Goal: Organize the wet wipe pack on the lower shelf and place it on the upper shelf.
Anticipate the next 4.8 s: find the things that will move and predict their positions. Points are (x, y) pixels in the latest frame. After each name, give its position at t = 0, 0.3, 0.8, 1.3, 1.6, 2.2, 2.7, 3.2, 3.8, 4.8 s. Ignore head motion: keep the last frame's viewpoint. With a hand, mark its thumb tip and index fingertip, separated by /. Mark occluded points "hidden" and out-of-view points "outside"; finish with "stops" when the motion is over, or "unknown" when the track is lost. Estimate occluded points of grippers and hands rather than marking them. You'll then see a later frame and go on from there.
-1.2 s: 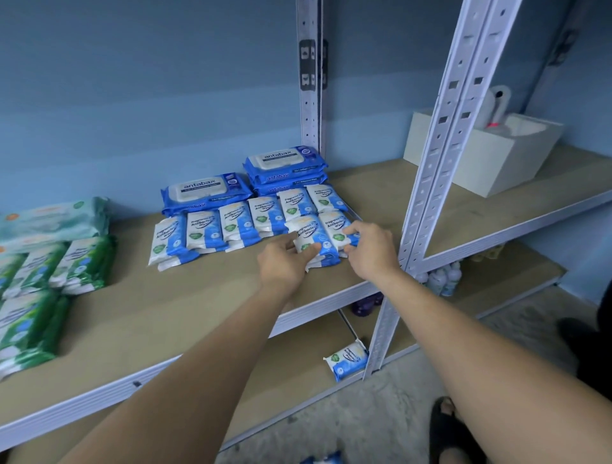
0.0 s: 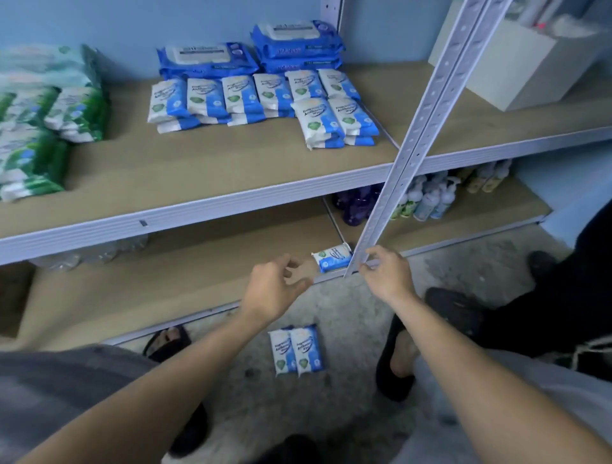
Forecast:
blue and white wet wipe packs: (333, 257) (333, 257) (333, 257) (333, 257) (333, 257) (334, 265) (318, 272) (268, 220) (194, 168) (228, 158)
blue and white wet wipe packs: (307, 349) (307, 349) (306, 341) (312, 345) (341, 340) (350, 321) (348, 295) (311, 221) (247, 162) (261, 151)
left hand: (311, 279)/(301, 265) (302, 333)/(292, 324) (287, 336)/(285, 330) (303, 286)/(301, 278) (326, 251)/(319, 244) (333, 272)/(323, 266) (320, 276)/(311, 262) (280, 224)/(260, 204) (191, 155)/(177, 173) (230, 187)/(220, 157)
right hand: (360, 265)/(365, 255) (345, 311)/(351, 303) (304, 352)/(310, 356) (307, 358)/(316, 354) (334, 349)/(344, 351) (343, 329)/(349, 332) (343, 299)/(350, 301) (314, 223)/(319, 214) (253, 146)/(276, 153) (279, 181)/(269, 159)

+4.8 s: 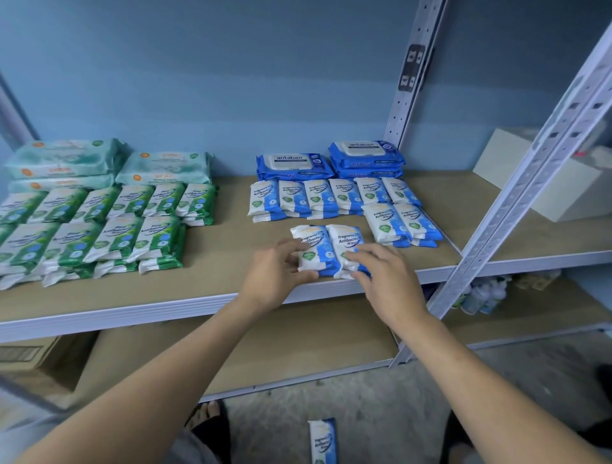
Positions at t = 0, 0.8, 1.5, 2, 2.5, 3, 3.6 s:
blue and white wet wipe packs: (315, 250) (328, 227) stops
blue and white wet wipe packs: (348, 250) (358, 224) (359, 230) stops
single blue and white wet wipe pack: (323, 442) (323, 442) (323, 442) (319, 448) (308, 451) (306, 413) (294, 275)
left hand: (318, 276)/(310, 249) (337, 259)/(322, 220) (314, 281)/(299, 248) (314, 281)/(299, 249) (314, 281)/(299, 249) (313, 283)/(298, 250) (244, 266)/(243, 256)
right hand: (357, 274)/(350, 255) (363, 256)/(364, 233) (330, 416)/(340, 414) (322, 442)/(331, 443) (305, 448)/(317, 451) (307, 408)/(314, 411) (301, 262)/(309, 253)

